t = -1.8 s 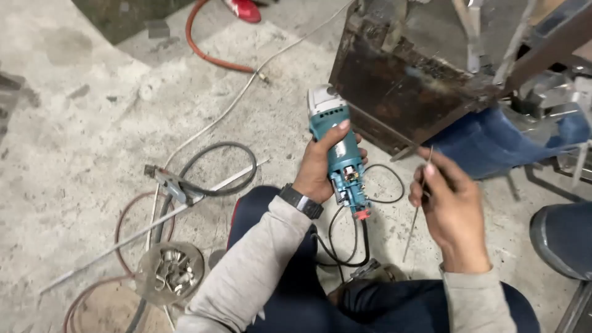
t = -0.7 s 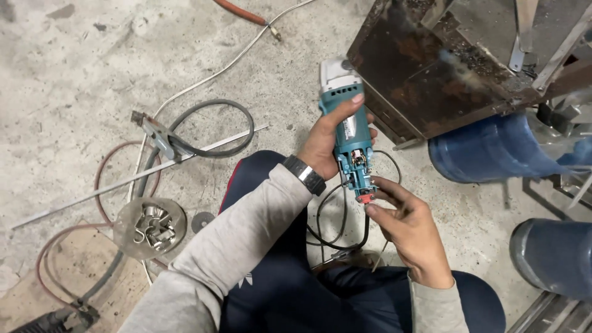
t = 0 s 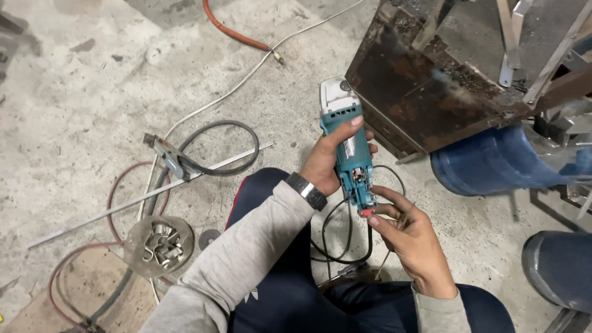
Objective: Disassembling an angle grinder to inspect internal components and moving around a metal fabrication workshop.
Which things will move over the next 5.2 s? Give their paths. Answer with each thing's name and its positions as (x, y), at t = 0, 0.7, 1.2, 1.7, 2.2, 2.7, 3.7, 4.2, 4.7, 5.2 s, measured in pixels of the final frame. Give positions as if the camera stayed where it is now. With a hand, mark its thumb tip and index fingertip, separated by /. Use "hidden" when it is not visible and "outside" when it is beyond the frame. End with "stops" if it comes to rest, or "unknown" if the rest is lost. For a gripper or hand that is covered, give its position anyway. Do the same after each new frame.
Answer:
teal angle grinder motor housing with cord: (352, 154) (352, 157) (358, 160) (364, 171) (354, 159) (356, 158) (361, 158) (366, 161) (357, 157) (356, 157)
silver grinder gear head with armature: (338, 96) (341, 97) (349, 99) (361, 108) (345, 96) (347, 97) (343, 101) (348, 103) (337, 100) (334, 100)
thin metal rod: (391, 247) (393, 236) (407, 244) (379, 204) (377, 204) (389, 238) (432, 239) (430, 233) (423, 226) (403, 223)
left hand: (361, 120)/(365, 125) (361, 122)/(365, 123) (367, 132)/(373, 123) (383, 149)/(389, 136) (356, 124)/(375, 121) (369, 126)/(372, 125) (377, 133)/(370, 129) (383, 138)/(373, 124) (370, 132)/(362, 121) (366, 127)/(359, 119)
right hand: (369, 218)/(368, 189) (388, 206)/(383, 185) (413, 191)/(406, 181) (387, 201)/(383, 192) (377, 207)/(373, 197) (384, 207)/(379, 194) (399, 206)/(391, 196) (396, 200)/(388, 191) (397, 202)/(387, 193) (385, 201)/(380, 191)

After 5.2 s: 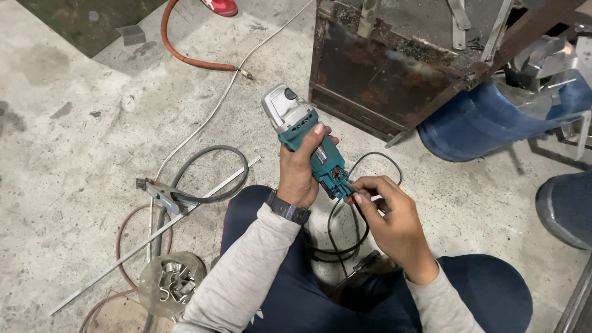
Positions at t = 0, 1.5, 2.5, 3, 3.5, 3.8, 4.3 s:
teal angle grinder motor housing with cord: (322, 157) (321, 155) (338, 148) (329, 148) (333, 152) stops
silver grinder gear head with armature: (286, 109) (283, 106) (296, 96) (286, 109) (294, 116) stops
thin metal rod: (381, 211) (379, 195) (381, 201) (382, 204) (408, 219) (392, 209) (391, 207)
left hand: (322, 128)/(317, 120) (318, 125)/(320, 122) (332, 134)/(317, 109) (326, 128)/(306, 120) (338, 133)/(309, 122) (344, 133)/(311, 120) (345, 130)/(311, 121)
right hand: (359, 194)/(352, 185) (367, 192)/(364, 184) (404, 180)/(396, 164) (370, 194)/(368, 189) (367, 192)/(364, 184) stops

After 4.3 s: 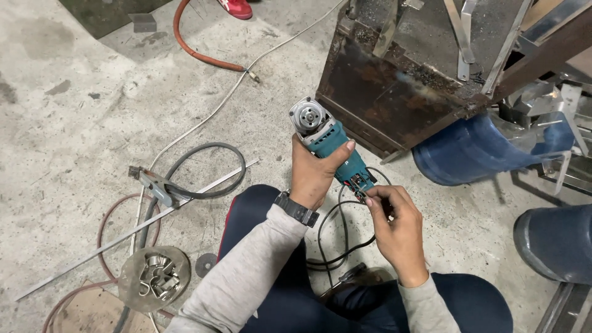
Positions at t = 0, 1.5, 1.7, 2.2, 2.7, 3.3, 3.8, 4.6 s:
teal angle grinder motor housing with cord: (343, 159) (342, 162) (342, 164) (346, 170) (345, 170) (341, 162) (341, 163) (356, 187)
silver grinder gear head with armature: (311, 119) (313, 120) (312, 119) (323, 121) (320, 121) (307, 120) (307, 119) (345, 130)
thin metal rod: (390, 218) (383, 193) (379, 193) (381, 188) (380, 198) (381, 192) (385, 204) (424, 215)
left hand: (356, 139)/(321, 128) (360, 139)/(323, 132) (359, 139)/(323, 133) (365, 148)/(328, 138) (363, 145)/(328, 139) (354, 136)/(319, 134) (356, 134)/(322, 133) (384, 166)/(350, 144)
right hand: (369, 198)/(368, 192) (386, 192)/(377, 186) (389, 193)/(378, 190) (393, 188)/(383, 188) (388, 197)/(379, 195) (387, 194)/(378, 189) (375, 198)/(366, 193) (419, 187)/(408, 174)

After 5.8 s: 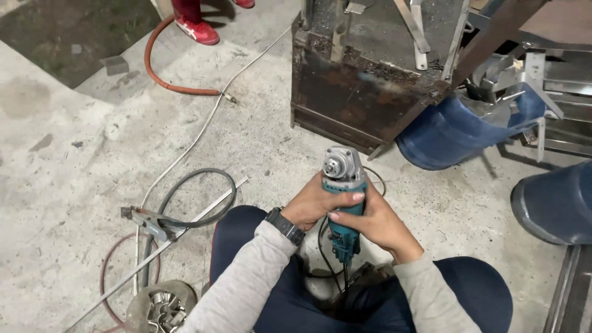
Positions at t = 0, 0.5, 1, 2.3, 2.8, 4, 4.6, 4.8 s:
teal angle grinder motor housing with cord: (344, 217) (350, 217) (358, 225) (349, 217) (347, 214) (350, 219) (381, 203) (389, 219)
silver grinder gear head with armature: (342, 166) (338, 155) (362, 169) (337, 165) (335, 164) (313, 151) (279, 141) (271, 146)
left hand: (365, 198)/(359, 172) (357, 183)/(357, 166) (364, 199)/(358, 175) (357, 161)/(340, 156) (354, 160)/(337, 155) (324, 128)/(307, 129) (245, 116)/(257, 123) (238, 123)/(252, 131)
right hand: (332, 214)/(343, 165) (379, 196)/(361, 168) (346, 213)/(358, 168) (324, 213)/(348, 177) (322, 211)/(350, 176) (330, 226)/(343, 179) (366, 227)/(380, 170) (370, 237)/(396, 181)

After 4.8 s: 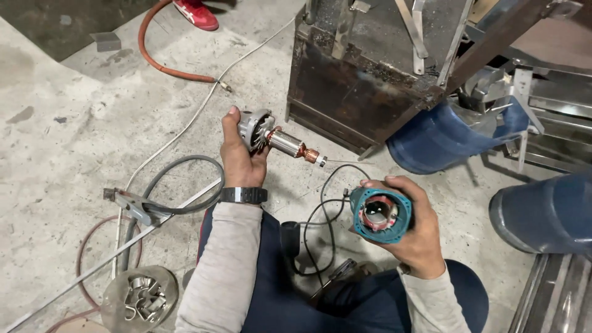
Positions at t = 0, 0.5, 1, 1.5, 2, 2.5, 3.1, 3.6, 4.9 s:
teal angle grinder motor housing with cord: (379, 215) (386, 226) (380, 213) (380, 209) (389, 201) (416, 180) (348, 203) (353, 192) (339, 211)
silver grinder gear head with armature: (266, 135) (268, 137) (277, 140) (283, 150) (286, 152) (269, 140) (273, 136) (278, 132) (281, 132)
left hand: (235, 108)/(248, 118) (237, 110)/(244, 114) (247, 109)/(258, 113) (261, 112)/(277, 117) (266, 117)/(276, 120) (236, 112)/(250, 114) (249, 105)/(258, 112) (254, 104)/(262, 109) (259, 101)/(268, 113)
right hand: (359, 232)/(388, 178) (364, 253)/(397, 185) (360, 233)/(396, 166) (360, 226)/(395, 163) (376, 209)/(408, 156) (424, 164)/(438, 160) (360, 189)/(350, 203) (352, 172)/(361, 176) (328, 189)/(345, 191)

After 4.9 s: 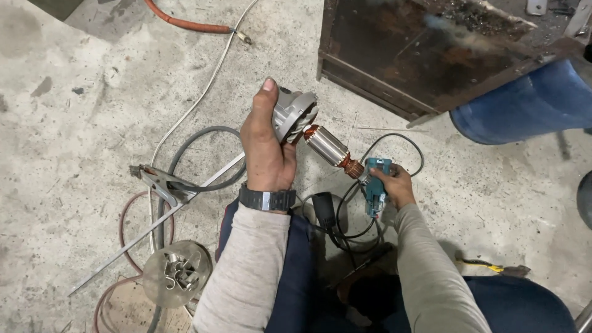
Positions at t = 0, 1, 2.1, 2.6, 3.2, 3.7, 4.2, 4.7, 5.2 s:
teal angle grinder motor housing with cord: (376, 185) (376, 184) (383, 172) stops
silver grinder gear head with armature: (301, 123) (323, 124) (376, 153) (392, 153) (393, 166) (428, 132) (409, 137) (418, 217) (478, 284)
left hand: (266, 85)/(284, 93) (297, 79)/(308, 88) (387, 112)/(373, 121) (425, 153)/(402, 143) (399, 159)/(395, 156) (463, 132)/(432, 128) (445, 136)/(413, 131) (462, 193)/(410, 167) (357, 242)/(348, 197)
right hand: (364, 167)/(385, 165) (383, 165)/(397, 165) (468, 139)/(467, 123) (588, 1)/outside outside (568, 12)/outside outside (414, 227)/(430, 181) (543, 312)/(464, 239)

